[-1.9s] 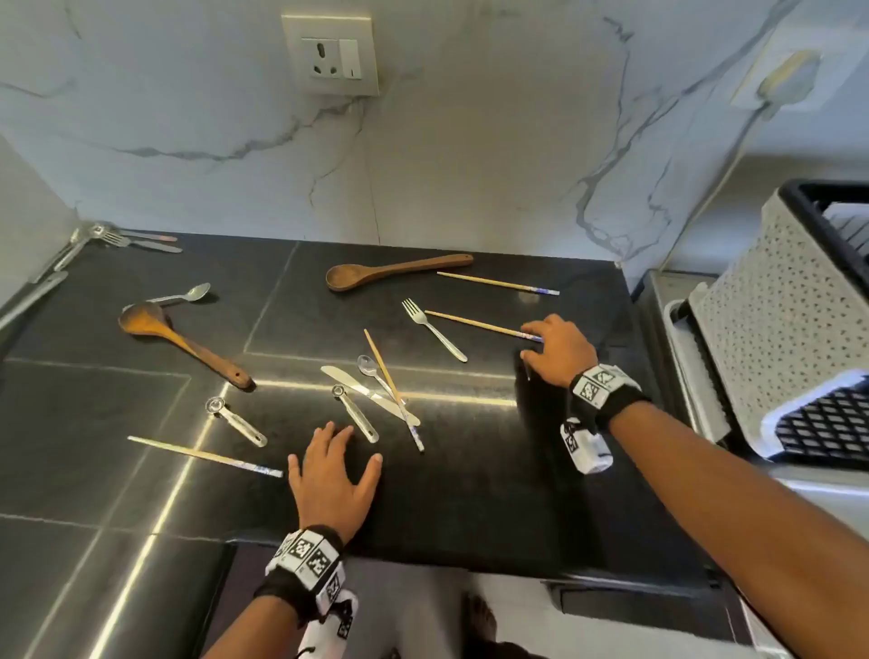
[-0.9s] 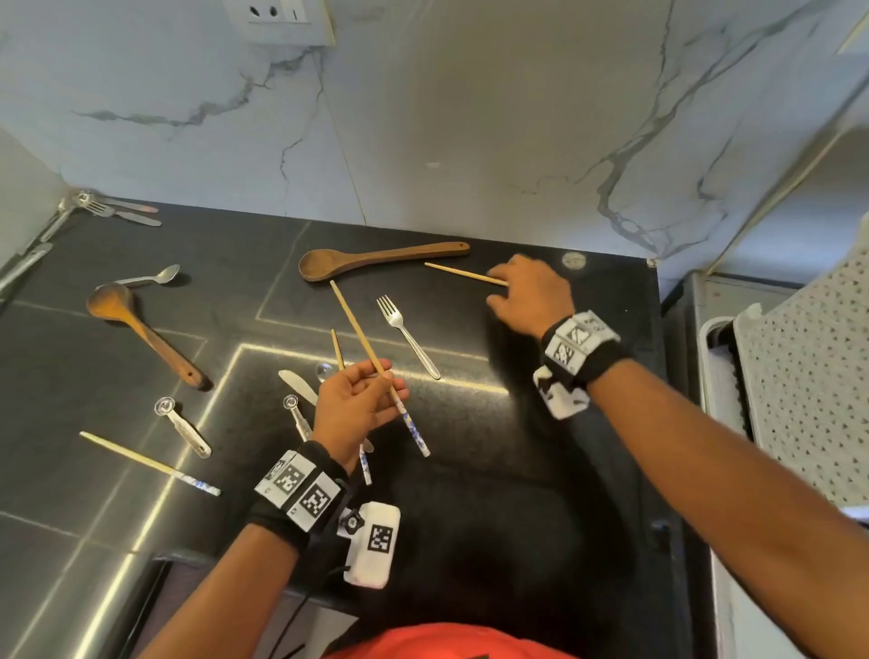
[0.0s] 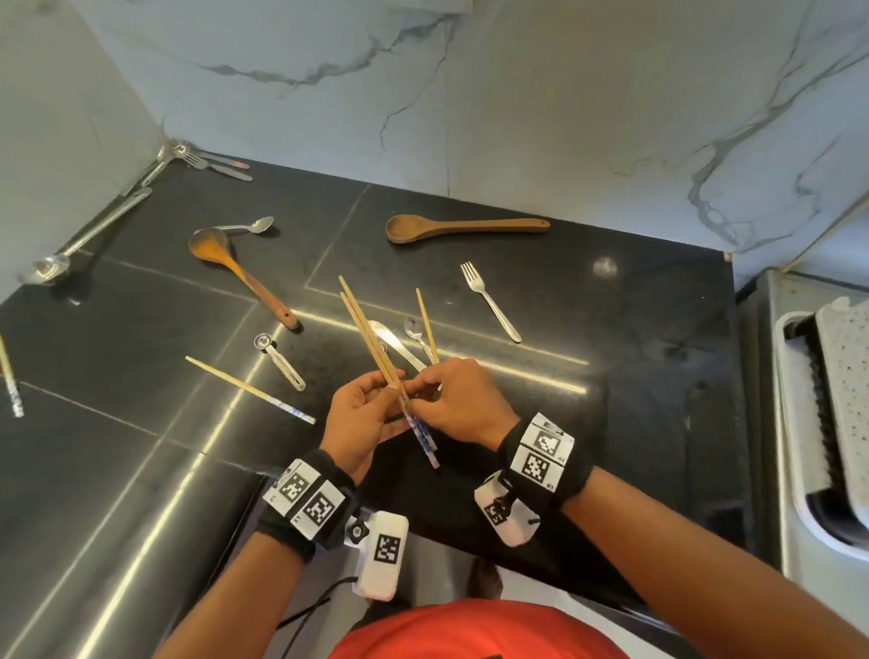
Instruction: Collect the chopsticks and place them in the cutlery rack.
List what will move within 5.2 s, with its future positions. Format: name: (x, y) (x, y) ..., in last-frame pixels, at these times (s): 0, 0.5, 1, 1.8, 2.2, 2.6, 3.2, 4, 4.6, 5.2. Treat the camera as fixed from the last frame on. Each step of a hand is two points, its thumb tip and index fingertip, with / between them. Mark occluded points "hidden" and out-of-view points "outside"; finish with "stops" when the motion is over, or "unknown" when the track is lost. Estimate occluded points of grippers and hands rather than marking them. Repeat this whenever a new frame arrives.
wooden chopstick with blue-patterned end: (388, 379) (345, 381) (317, 383) (139, 433) (129, 424) (69, 433) outside (75, 411) (137, 323) (141, 277)
wooden chopstick with blue-patterned end: (387, 361) (344, 365) (320, 369) (148, 421) (141, 413) (85, 426) outside (93, 403) (152, 320) (154, 275)
wooden chopstick with blue-patterned end: (432, 342) (441, 357) (331, 361) (155, 416) (150, 408) (94, 421) (7, 473) (102, 399) (161, 317) (162, 275)
wooden chopstick with blue-patterned end: (250, 389) (250, 389) (250, 389) (243, 391) (152, 397) (99, 415) (17, 467) (105, 393) (161, 313) (162, 270)
wooden chopstick with blue-patterned end: (5, 364) (5, 364) (5, 364) (5, 364) (5, 364) (5, 364) (3, 363) (93, 362) (164, 308) (164, 266)
left hand: (393, 386)/(403, 378) (355, 387)/(358, 374) (317, 382)/(329, 377) (147, 425)/(155, 418) (136, 406)/(153, 403) (81, 422)/(91, 412) outside/(7, 459) (88, 396)/(100, 387) (151, 311)/(157, 306) (161, 268)/(161, 257)
right hand: (403, 400)/(401, 396) (447, 392)/(459, 393) (342, 405)/(347, 403) (264, 405)/(270, 400) (162, 419)/(160, 416) (88, 408)/(98, 406) (18, 428)/(10, 405) (146, 393)/(137, 380) (194, 318)/(194, 314) (204, 229)/(206, 228)

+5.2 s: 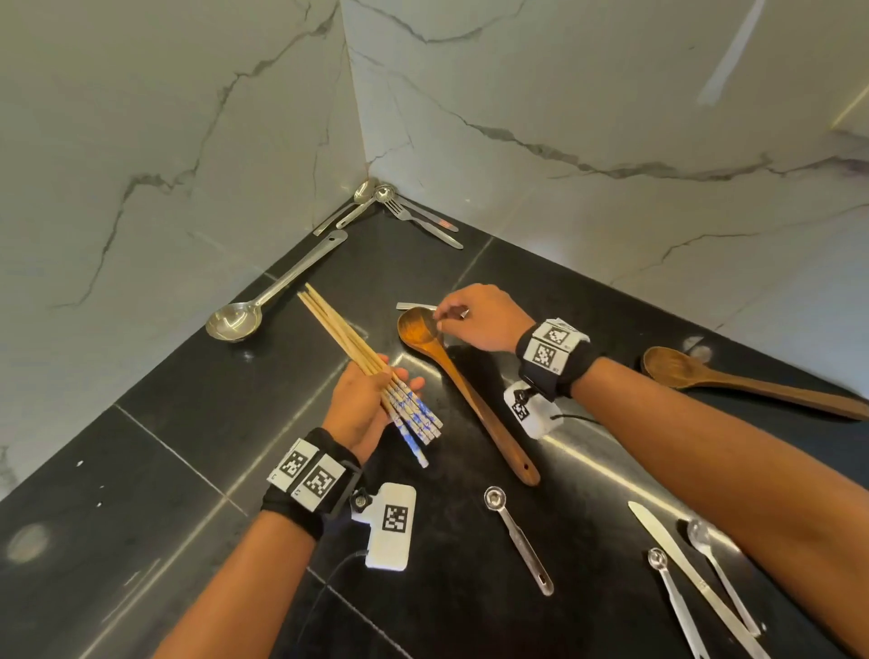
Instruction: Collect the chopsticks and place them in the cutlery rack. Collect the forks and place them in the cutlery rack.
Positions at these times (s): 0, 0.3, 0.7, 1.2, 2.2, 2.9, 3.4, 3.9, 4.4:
wooden chopstick with blue-patterned end: (363, 379) (363, 352) (419, 421) (604, 537) hidden hidden hidden hidden hidden
wooden chopstick with blue-patterned end: (367, 370) (363, 350) (419, 418) (604, 535) hidden hidden hidden hidden hidden
wooden chopstick with blue-patterned end: (371, 367) (365, 347) (421, 415) (605, 533) hidden hidden hidden hidden hidden
wooden chopstick with blue-patterned end: (372, 361) (366, 345) (423, 413) (605, 531) hidden hidden hidden hidden hidden
wooden chopstick with blue-patterned end: (375, 356) (367, 343) (427, 409) (608, 533) hidden hidden hidden hidden hidden
left hand: (388, 372)/(388, 357) (391, 355)/(394, 344) (402, 380)/(386, 373) (546, 459)/(564, 489) unknown
right hand: (437, 325)/(432, 319) (421, 415)/(410, 332) (511, 448)/(491, 443) (698, 584)/(681, 564) unknown

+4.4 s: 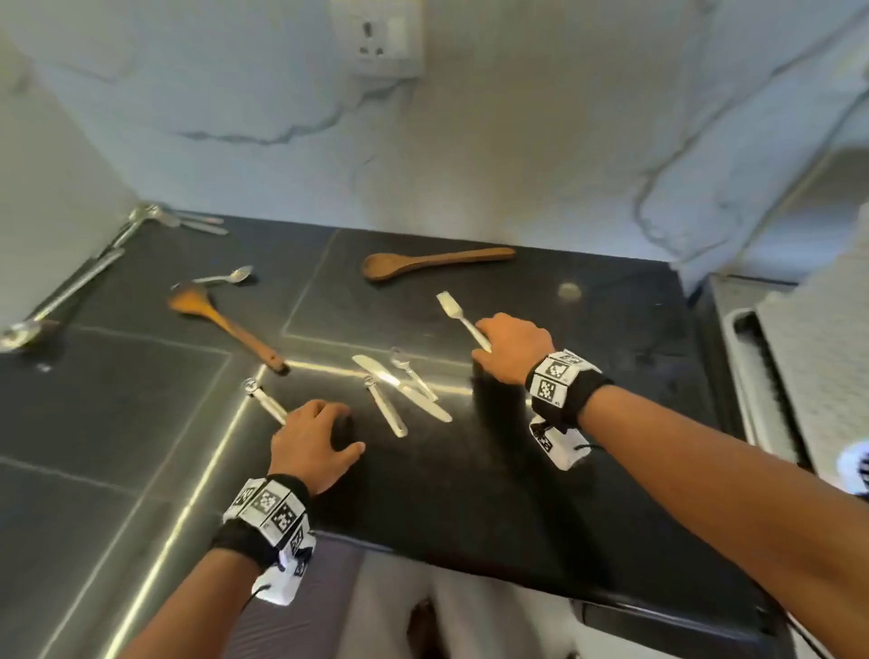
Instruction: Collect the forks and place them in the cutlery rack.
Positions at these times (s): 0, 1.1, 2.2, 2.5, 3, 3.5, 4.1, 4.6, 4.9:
steel fork: (468, 323) (310, 411) (185, 389) (184, 387) (184, 387) (184, 386) (186, 388) (195, 367) (242, 379)
steel fork: (193, 224) (193, 224) (179, 217) (178, 215) (176, 216) (180, 212) (203, 229) (160, 286) (195, 340)
left hand: (362, 446)/(348, 413) (292, 396)/(298, 383) (165, 370)/(162, 365) (166, 368)/(165, 364) (168, 369)/(166, 364) (167, 367)/(167, 363) (168, 368)/(172, 365) (170, 350)/(175, 350) (203, 355)/(209, 350)
right hand: (471, 351)/(479, 342) (313, 416)/(318, 417) (227, 248)/(220, 242) (251, 257)/(257, 259) (230, 240)/(227, 235) (236, 239)/(236, 239) (240, 238)/(235, 230) (208, 323)/(192, 317) (233, 360)/(217, 357)

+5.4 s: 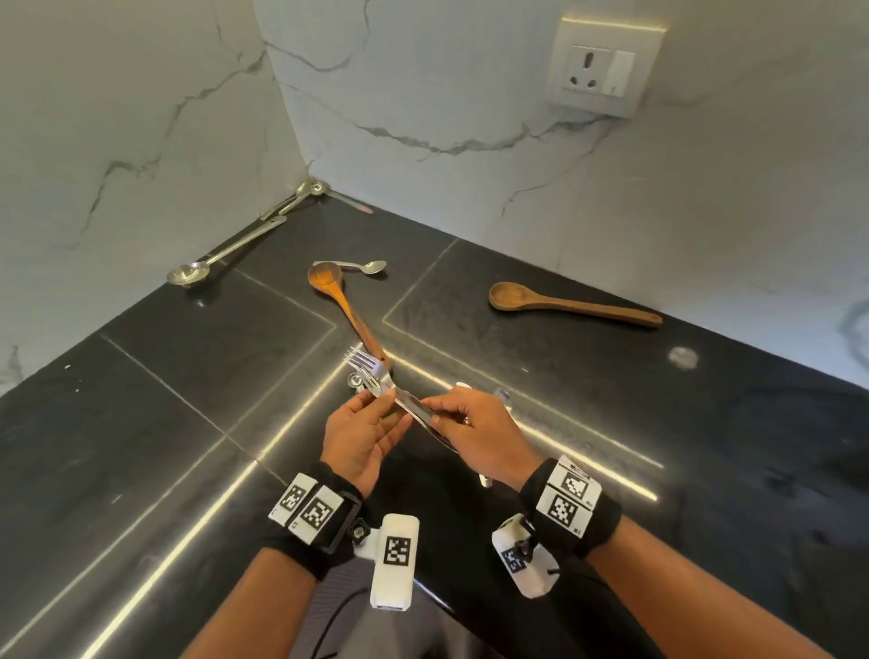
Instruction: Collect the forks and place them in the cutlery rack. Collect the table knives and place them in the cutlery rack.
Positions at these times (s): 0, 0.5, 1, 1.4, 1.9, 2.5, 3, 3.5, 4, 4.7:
steel fork: (403, 404) (461, 431) (465, 485) (495, 474) (583, 500) outside outside outside outside hidden
steel fork: (405, 397) (462, 420) (511, 447) (556, 464) (601, 514) outside outside outside outside hidden
left hand: (393, 390)/(399, 385) (450, 414)/(454, 409) (457, 457)/(466, 446) (475, 451)/(486, 443) (550, 464)/(562, 462) outside outside outside outside (560, 484)/(560, 459)
right hand: (433, 414)/(413, 405) (501, 438)/(488, 425) (571, 464)/(551, 451) (590, 477)/(574, 466) (630, 526)/(619, 505) outside outside outside outside (700, 446)/(688, 426)

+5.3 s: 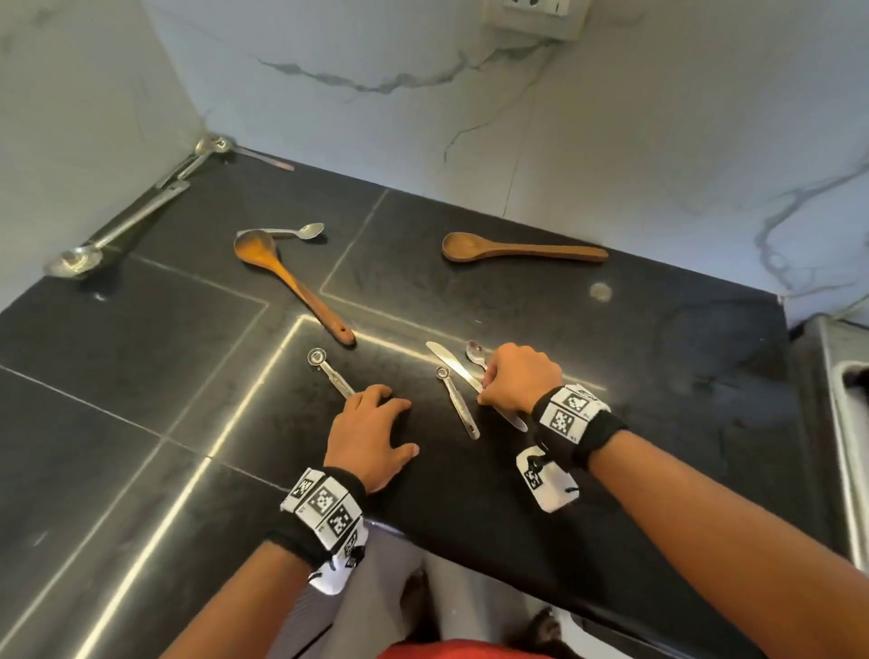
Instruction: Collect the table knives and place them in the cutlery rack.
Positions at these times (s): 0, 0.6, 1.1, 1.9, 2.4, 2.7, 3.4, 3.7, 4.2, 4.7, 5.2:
steel table knife: (475, 385) (469, 388) (471, 391) (481, 399) (453, 377) (329, 355) (214, 324) stops
steel table knife: (262, 158) (262, 158) (262, 158) (262, 158) (262, 158) (262, 158) (262, 158) (255, 155) (365, 218) (390, 248) (397, 253)
left hand: (417, 445)/(408, 397) (418, 444)/(407, 399) (417, 444)/(407, 402) (418, 443)/(409, 400) (425, 399)/(414, 384) (327, 343)/(345, 347) (219, 308)/(234, 319) stops
right hand: (481, 398)/(489, 390) (478, 402)/(488, 393) (491, 401)/(481, 373) (508, 417)/(508, 404) (480, 412)/(475, 406) (356, 379)/(352, 376) (327, 207)/(308, 193) (293, 188)/(281, 167) (371, 234)/(367, 231) (394, 257)/(380, 243) (409, 266)/(408, 249)

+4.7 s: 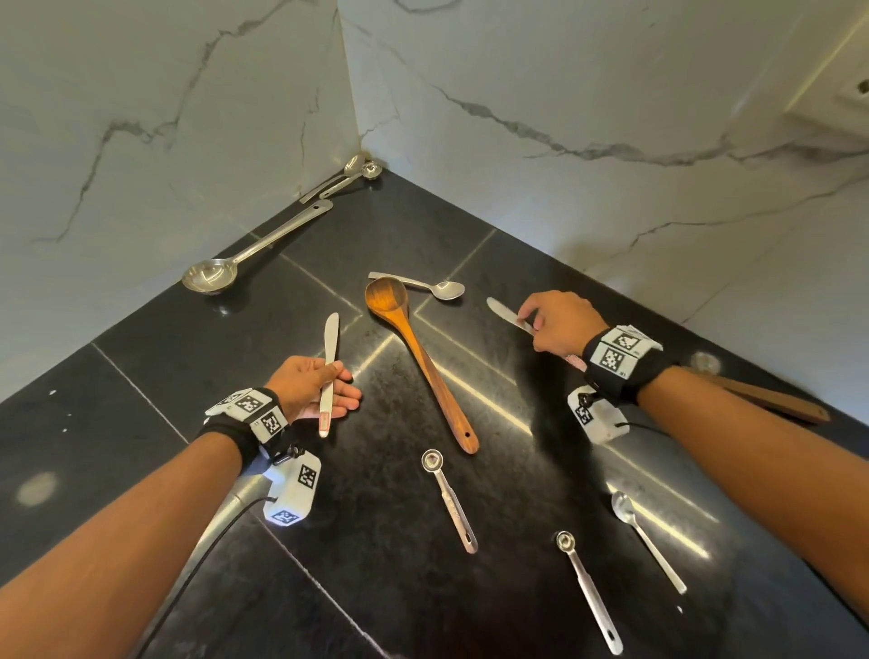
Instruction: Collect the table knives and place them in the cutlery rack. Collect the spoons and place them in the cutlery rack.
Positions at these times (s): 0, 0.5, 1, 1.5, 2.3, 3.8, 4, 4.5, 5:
steel table knife: (329, 375) (330, 374) (329, 376) (355, 418) (648, 605) hidden hidden hidden hidden
steel table knife: (532, 330) (542, 341) (533, 356) (548, 371) (653, 587) hidden hidden hidden hidden
left hand: (342, 364)/(351, 381) (341, 364)/(351, 382) (337, 365)/(350, 383) (361, 415)/(383, 420) (675, 614)/(697, 625) unknown
right hand: (537, 346)/(524, 323) (555, 364)/(558, 342) (562, 376)/(567, 376) (569, 384)/(562, 381) (673, 557)/(669, 496) unknown

